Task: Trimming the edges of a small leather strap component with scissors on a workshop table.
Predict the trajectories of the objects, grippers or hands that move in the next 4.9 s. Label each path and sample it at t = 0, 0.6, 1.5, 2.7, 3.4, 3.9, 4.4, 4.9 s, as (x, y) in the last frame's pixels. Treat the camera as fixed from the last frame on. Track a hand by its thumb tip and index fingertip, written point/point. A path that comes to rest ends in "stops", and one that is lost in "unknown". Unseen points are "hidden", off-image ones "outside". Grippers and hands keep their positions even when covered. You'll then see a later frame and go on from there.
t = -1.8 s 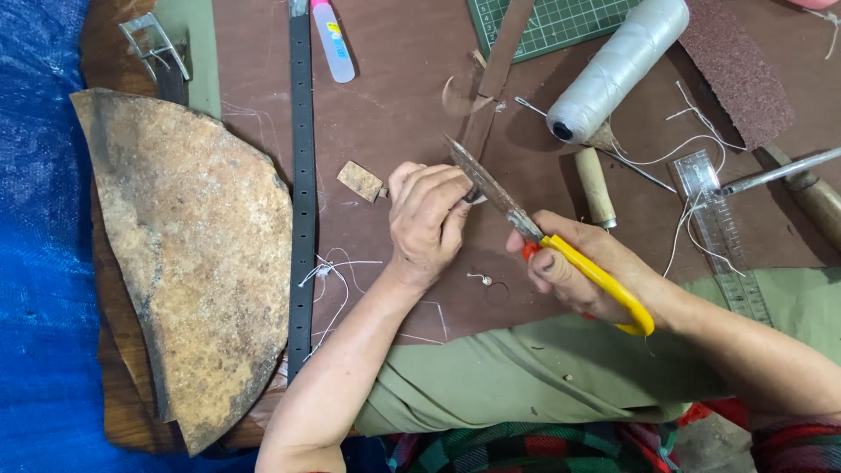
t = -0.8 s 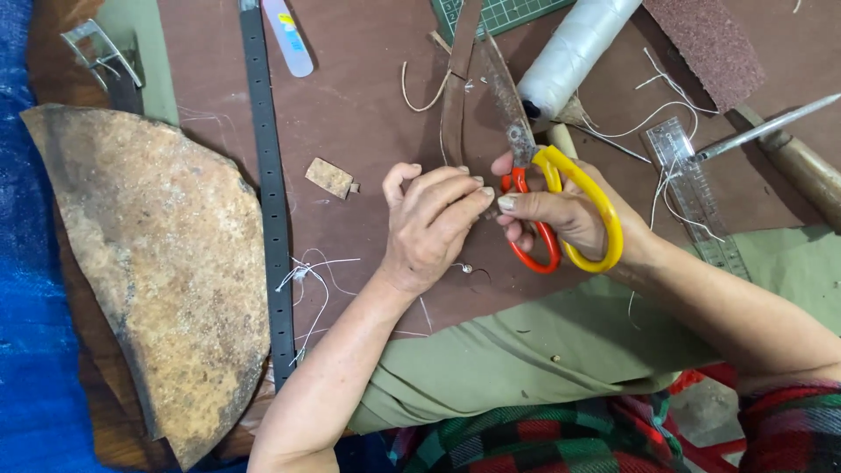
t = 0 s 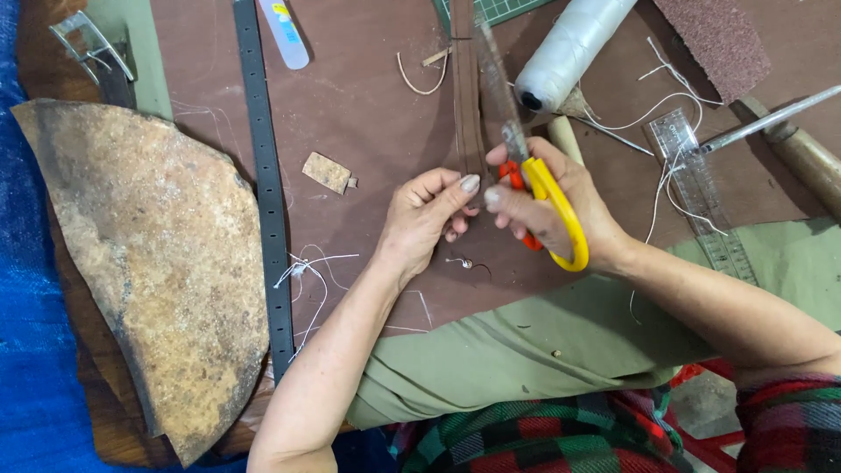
scissors with yellow and orange handles: (520, 158) (526, 142) (572, 323) (757, 201) (715, 157) (721, 92) (659, 269) (550, 310)
brown leather strap: (463, 53) (461, 53) (456, 66) (463, 57) (458, 69) (455, 68) (449, 68) (446, 78)
clear plastic ruler: (702, 200) (702, 200) (702, 200) (780, 308) (755, 257) (759, 212) (754, 185) (754, 185)
silver pen: (771, 120) (771, 120) (771, 120) (771, 120) (796, 96) (823, 68) (808, 57) (808, 57)
wooden-handled knife: (796, 148) (796, 148) (796, 148) (796, 148) (826, 158) outside (833, 113) (833, 113)
reddish sandpaper strip: (716, 42) (716, 42) (716, 42) (716, 42) (716, 42) (751, 25) (758, 113) (758, 113)
right hand: (492, 196)/(495, 156) (494, 190)/(500, 148) (586, 342)/(548, 325) (758, 237)/(767, 198) (716, 188)/(722, 150) (709, 114)/(723, 77) (684, 247)/(645, 266) (550, 327)/(536, 321)

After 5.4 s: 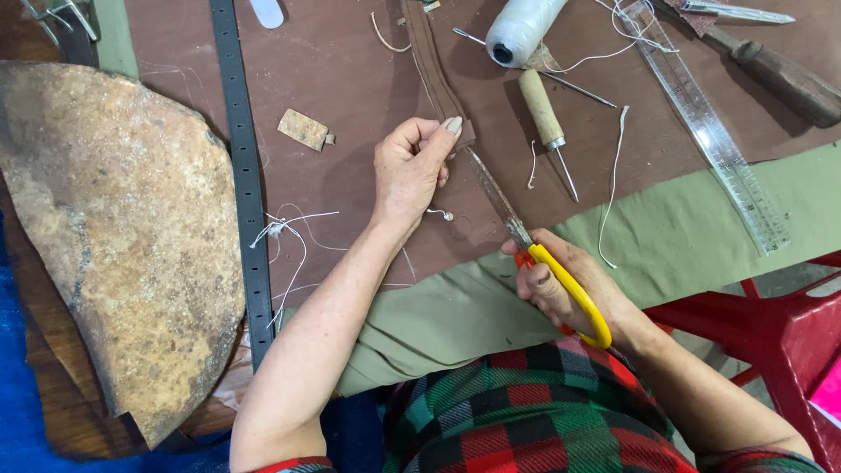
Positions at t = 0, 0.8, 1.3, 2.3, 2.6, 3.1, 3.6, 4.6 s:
scissors with yellow and orange handles: (528, 244) (524, 240) (511, 214) (504, 157) stops
brown leather strap: (420, 26) (419, 28) outside outside stops
left hand: (453, 125)/(451, 136) (455, 125)/(452, 137) (437, 90)/(438, 106) (415, 29)/(417, 51) (413, 25)/(415, 48) (409, 23)/(409, 46) (411, 26)/(412, 46) (419, 28)/(416, 56)
right hand: (529, 261)/(508, 256) (515, 253)/(505, 256) (497, 240)/(499, 226) (491, 182)/(487, 163) (490, 182)/(486, 160) (490, 183)/(485, 157) (488, 183)/(484, 158) (484, 182)/(485, 146)

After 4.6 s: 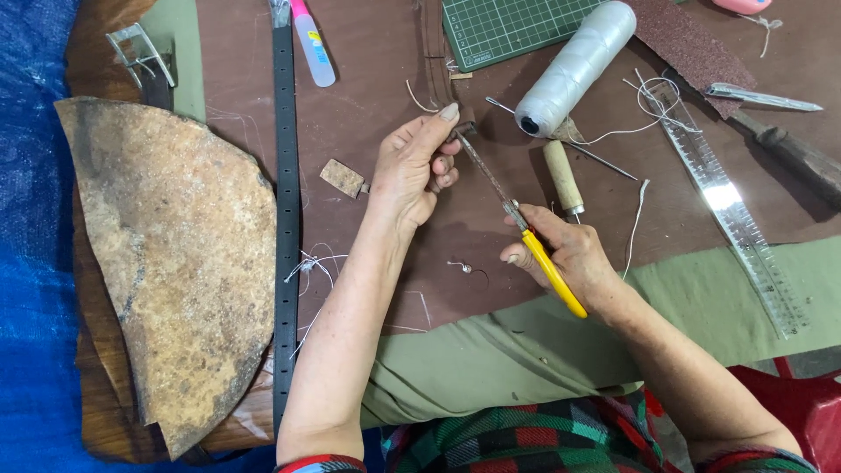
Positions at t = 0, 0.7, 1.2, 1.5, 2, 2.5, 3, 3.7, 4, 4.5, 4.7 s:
brown leather strap: (435, 55) (438, 49) (458, 50) (462, 49) (447, 51) (459, 52) (450, 51) (453, 51) stops
right hand: (504, 246)/(508, 212) (503, 253)/(507, 213) (503, 252)/(518, 202) (503, 253)/(517, 201) (497, 264)/(518, 198) (494, 267)/(518, 202) (496, 261)/(520, 202) stops

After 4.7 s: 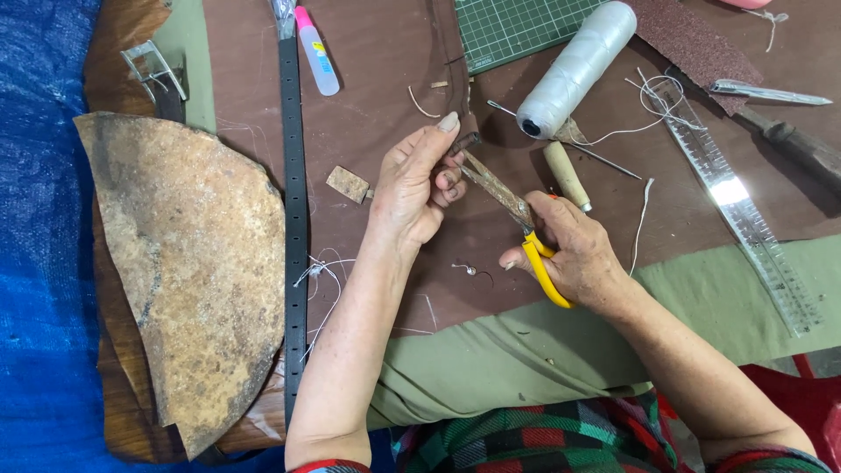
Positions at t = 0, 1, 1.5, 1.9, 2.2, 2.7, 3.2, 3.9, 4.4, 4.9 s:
scissors with yellow and orange handles: (531, 229) (541, 232) (532, 232) (537, 222) (537, 216) (544, 214) (544, 213) (538, 211) (536, 203) (539, 201)
brown leather strap: (456, 59) (450, 55) (433, 60) (432, 62) (435, 67) (438, 68) (417, 76) (403, 77) (403, 77) (409, 75)
right hand: (504, 258)/(523, 203) (560, 243)/(515, 235) (510, 276)/(521, 216) (503, 253)/(538, 192) (508, 243)/(543, 188) (515, 234)/(544, 181) (517, 228)/(541, 182) (528, 217)/(539, 184) (539, 207)/(539, 180) (542, 203)/(540, 186)

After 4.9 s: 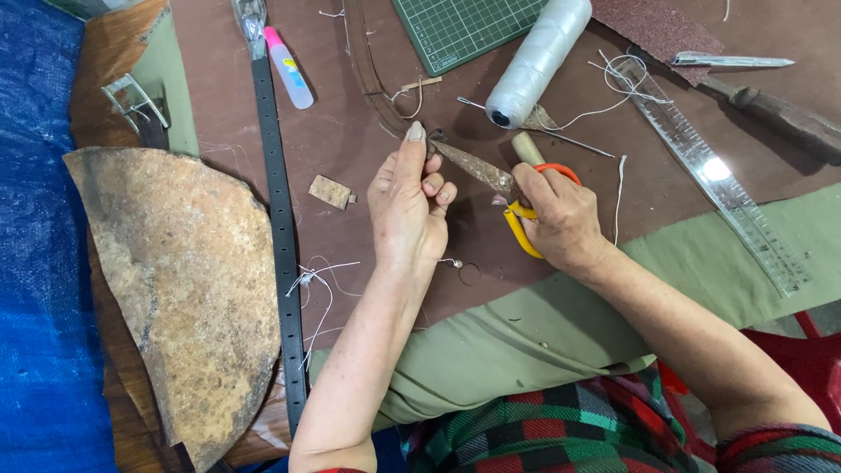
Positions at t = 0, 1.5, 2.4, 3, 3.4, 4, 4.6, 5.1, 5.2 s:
scissors with yellow and orange handles: (515, 192) (472, 95) (487, 62) outside outside outside (457, 75) (455, 79) (449, 81)
brown leather strap: (369, 84) (360, 50) (358, 37) outside outside (360, 10) outside outside outside
left hand: (419, 129)/(423, 155) (438, 138)/(440, 150) (450, 141)/(437, 98) (368, 10)/(382, 11) (402, 31)/(412, 31) (477, 62)/(464, 11) (306, 17)/outside (310, 9)/outside (302, 9)/outside
right hand: (519, 194)/(513, 177) (442, 136)/(449, 108) (453, 109)/(453, 84) (446, 38)/outside (470, 37)/outside (495, 25)/outside (440, 139)/(432, 41) (423, 146)/(441, 28) (414, 150)/(437, 34)

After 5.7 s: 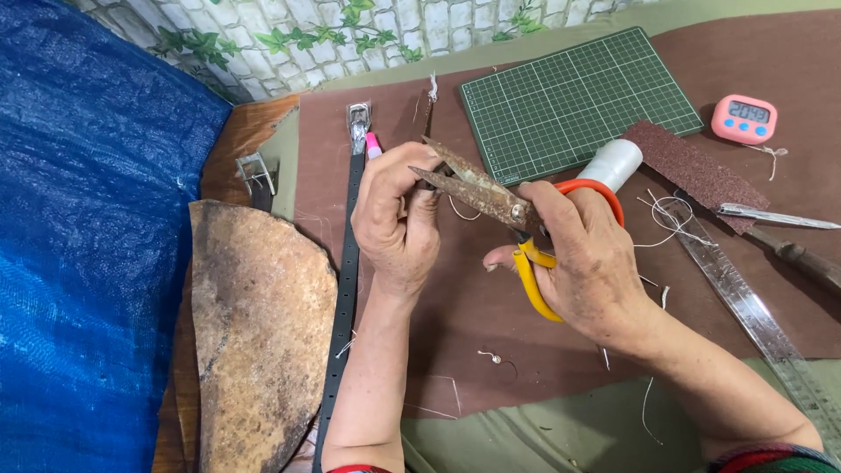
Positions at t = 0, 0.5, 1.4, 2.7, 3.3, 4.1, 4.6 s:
scissors with yellow and orange handles: (526, 221) (517, 226) (502, 232) (525, 226) (522, 237) (509, 227) (512, 230)
left hand: (426, 181)/(433, 165) (424, 173)/(432, 169) (413, 173)/(416, 168) (418, 178)/(426, 159) (422, 185)/(426, 172) stops
right hand: (484, 264)/(527, 193) (480, 275)/(522, 202) (461, 275)/(518, 221) (499, 273)/(522, 209) (482, 271)/(524, 212) (470, 272)/(510, 200) (471, 267)/(516, 206)

